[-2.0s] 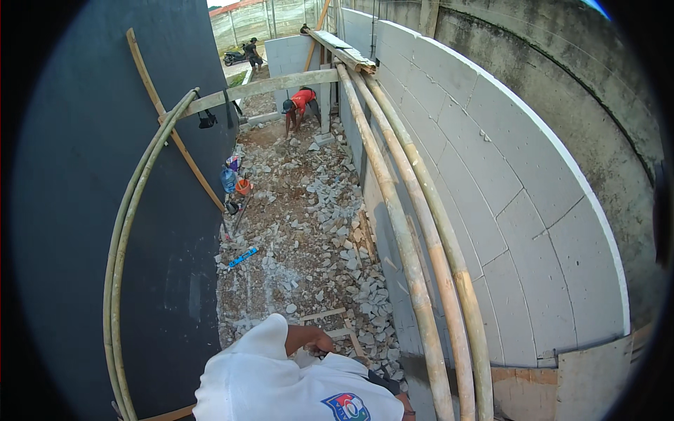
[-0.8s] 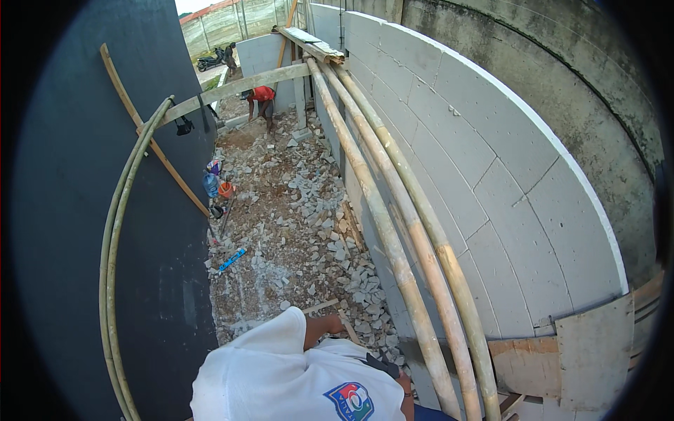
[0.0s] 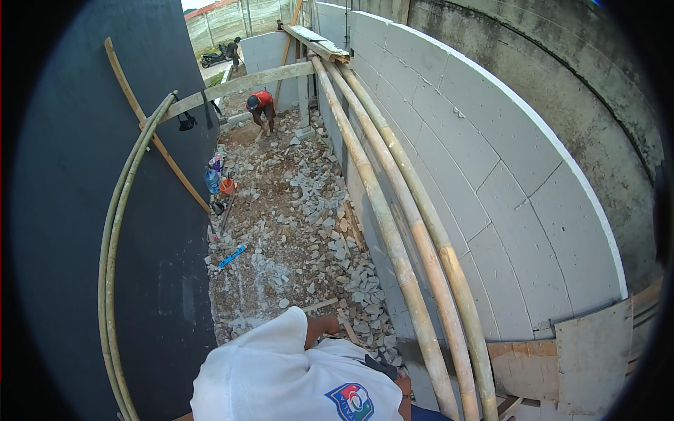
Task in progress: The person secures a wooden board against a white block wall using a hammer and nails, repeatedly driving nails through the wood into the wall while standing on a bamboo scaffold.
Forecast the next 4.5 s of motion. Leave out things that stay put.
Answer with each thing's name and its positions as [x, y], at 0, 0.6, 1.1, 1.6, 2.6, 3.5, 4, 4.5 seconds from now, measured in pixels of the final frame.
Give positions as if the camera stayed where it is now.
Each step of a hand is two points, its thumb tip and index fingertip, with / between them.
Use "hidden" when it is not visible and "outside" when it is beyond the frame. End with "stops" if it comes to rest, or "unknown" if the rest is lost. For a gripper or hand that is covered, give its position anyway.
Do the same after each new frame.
left hand: [338, 329]/[331, 328] [339, 331]/[333, 329] [377, 301]/[381, 298] [437, 335]/[450, 329] [396, 343]/[398, 330] outside [411, 188]/[402, 191] [437, 257]/[422, 266]
right hand: [392, 371]/[393, 367] [379, 377]/[380, 374] [413, 401]/[414, 395] unknown

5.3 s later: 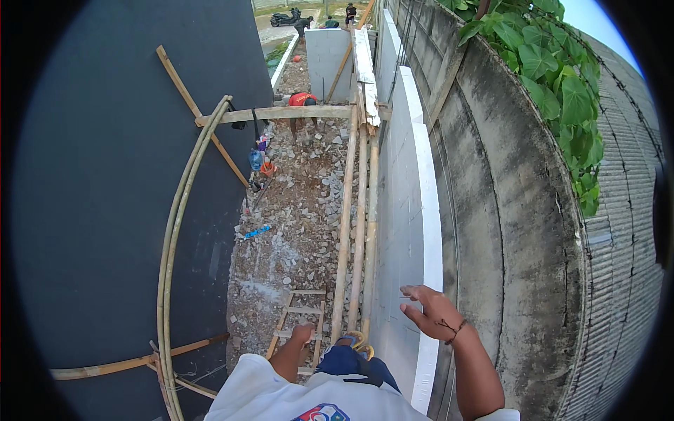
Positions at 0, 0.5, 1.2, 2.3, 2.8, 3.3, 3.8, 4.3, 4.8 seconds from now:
left hand: [312, 321]/[313, 327] [302, 331]/[302, 335] [308, 340]/[307, 342] [305, 345]/[305, 345] [305, 351]/[307, 354] [286, 336]/[289, 340] [287, 281]/[290, 282] [303, 237]/[305, 241] [313, 219]/[314, 225]
right hand: [405, 306]/[405, 287] outside unknown

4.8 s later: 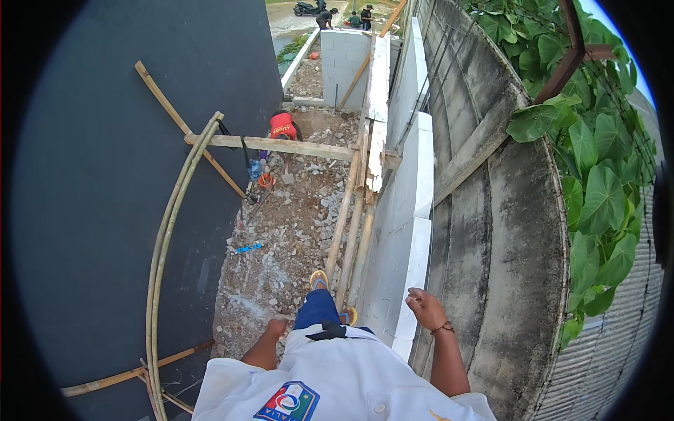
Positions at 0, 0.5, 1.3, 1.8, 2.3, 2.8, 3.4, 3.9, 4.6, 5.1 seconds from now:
left hand: [284, 318]/[284, 323] [284, 279]/[285, 283] [293, 283]/[293, 287] [282, 230]/[285, 233] [300, 283]/[301, 289] [290, 271]/[292, 275] [297, 272]/[300, 279] [304, 286]/[308, 293] [300, 281]/[304, 287] [295, 284]/[298, 288]
right hand: [406, 298]/[408, 289] [398, 265]/[400, 259] [406, 214]/[408, 212] [395, 204]/[397, 204] [399, 220]/[401, 219] [388, 216]/[390, 215] [395, 216]/[397, 214] [393, 210]/[394, 207] [401, 246]/[400, 248] [405, 251]/[404, 253]

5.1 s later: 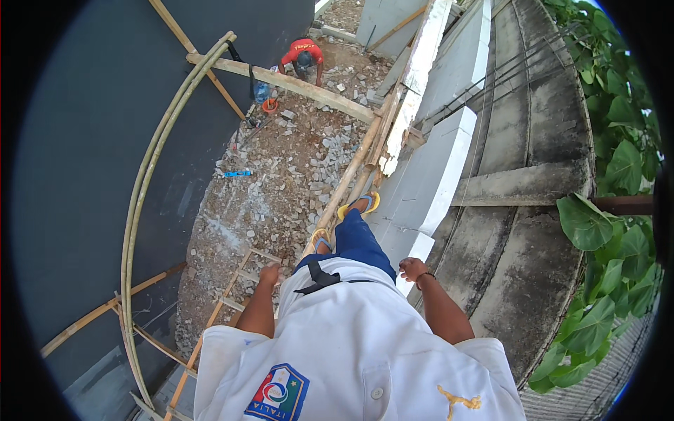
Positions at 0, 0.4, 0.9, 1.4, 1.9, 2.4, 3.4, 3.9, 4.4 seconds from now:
left hand: [278, 261]/[281, 263] [275, 260]/[277, 262] [275, 251]/[277, 257] [276, 249]/[277, 254] [278, 249]/[278, 251] [275, 245]/[275, 248] [286, 250]/[285, 256] stops
right hand: [399, 263]/[397, 262] [395, 253]/[391, 253] [407, 248]/[412, 244] [432, 254]/[431, 257] [429, 254]/[432, 256] [432, 249]/[435, 251] [435, 256]/[440, 255] [431, 259]/[436, 259] [432, 253]/[442, 253]

